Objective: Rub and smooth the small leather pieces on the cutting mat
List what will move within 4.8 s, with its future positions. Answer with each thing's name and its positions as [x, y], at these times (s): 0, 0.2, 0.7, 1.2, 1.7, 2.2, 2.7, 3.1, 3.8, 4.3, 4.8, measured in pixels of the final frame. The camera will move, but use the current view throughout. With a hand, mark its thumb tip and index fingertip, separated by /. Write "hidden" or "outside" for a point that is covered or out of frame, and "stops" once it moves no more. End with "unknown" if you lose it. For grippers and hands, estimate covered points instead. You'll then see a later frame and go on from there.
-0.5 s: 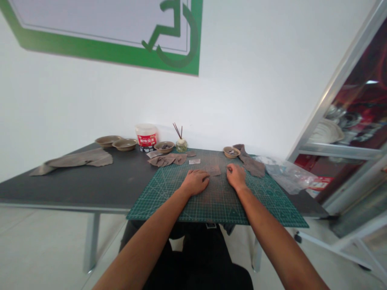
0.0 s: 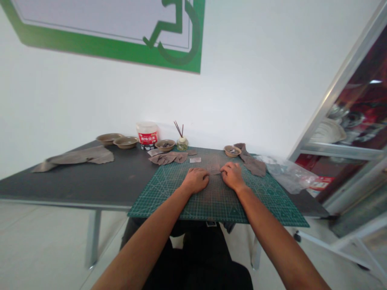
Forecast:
left hand: [207, 178]/[210, 178] [207, 178]/[210, 177] [207, 178]/[210, 177] [206, 178]/[210, 178] [206, 178]/[209, 178] [208, 176]/[209, 176] [209, 174]/[207, 176] [207, 171]/[205, 173] [206, 173]/[208, 169] [204, 173]/[206, 174] [204, 171]/[206, 169]

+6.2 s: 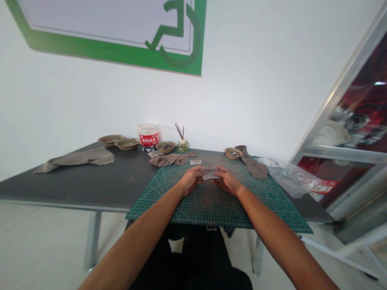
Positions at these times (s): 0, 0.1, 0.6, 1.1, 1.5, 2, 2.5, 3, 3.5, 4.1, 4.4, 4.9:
square gray-brown leather piece: [210, 174] [210, 174] [207, 169] [209, 167] [211, 176] [211, 180] stops
left hand: [206, 174]/[209, 171] [205, 174]/[209, 170] [205, 173]/[209, 170] [205, 168]/[201, 173] [208, 172]/[202, 178] [206, 179]/[202, 183] [205, 174]/[206, 175] [198, 177]/[202, 163] [194, 177]/[198, 160] [196, 169]/[198, 162] stops
right hand: [215, 172]/[212, 170] [215, 172]/[212, 171] [222, 169]/[219, 171] [230, 168]/[230, 167] [230, 173]/[227, 171] [230, 173]/[228, 170] [227, 173]/[225, 171] [224, 174]/[222, 171] [224, 174]/[221, 172] stops

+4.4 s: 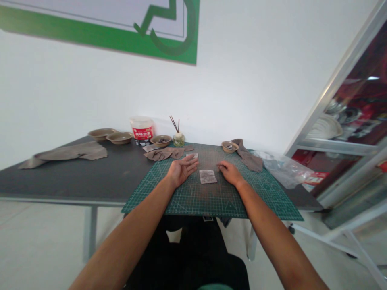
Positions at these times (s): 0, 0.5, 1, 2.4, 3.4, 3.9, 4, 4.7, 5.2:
right hand: [221, 167]/[216, 167] [220, 167]/[217, 168] [220, 165]/[219, 170] [219, 163]/[219, 169] [219, 173]/[217, 169] [220, 174]/[217, 172] [220, 174]/[217, 171] [222, 163]/[220, 166] [227, 159]/[228, 168]

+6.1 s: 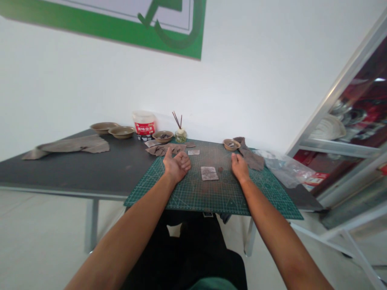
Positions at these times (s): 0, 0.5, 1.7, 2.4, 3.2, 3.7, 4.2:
small dark rubbing piece: [220, 169] [220, 169] [219, 168] [211, 173] [212, 172] [213, 175] [211, 176]
left hand: [171, 148]/[184, 156] [175, 146]/[194, 145] [204, 167]/[201, 168] [204, 176]/[204, 171] [202, 179]/[206, 170] stops
right hand: [234, 155]/[233, 162] [231, 155]/[229, 161] [214, 170]/[215, 169] [207, 175]/[208, 173] [209, 173]/[209, 173] [210, 177]/[209, 176] [209, 179]/[207, 178]

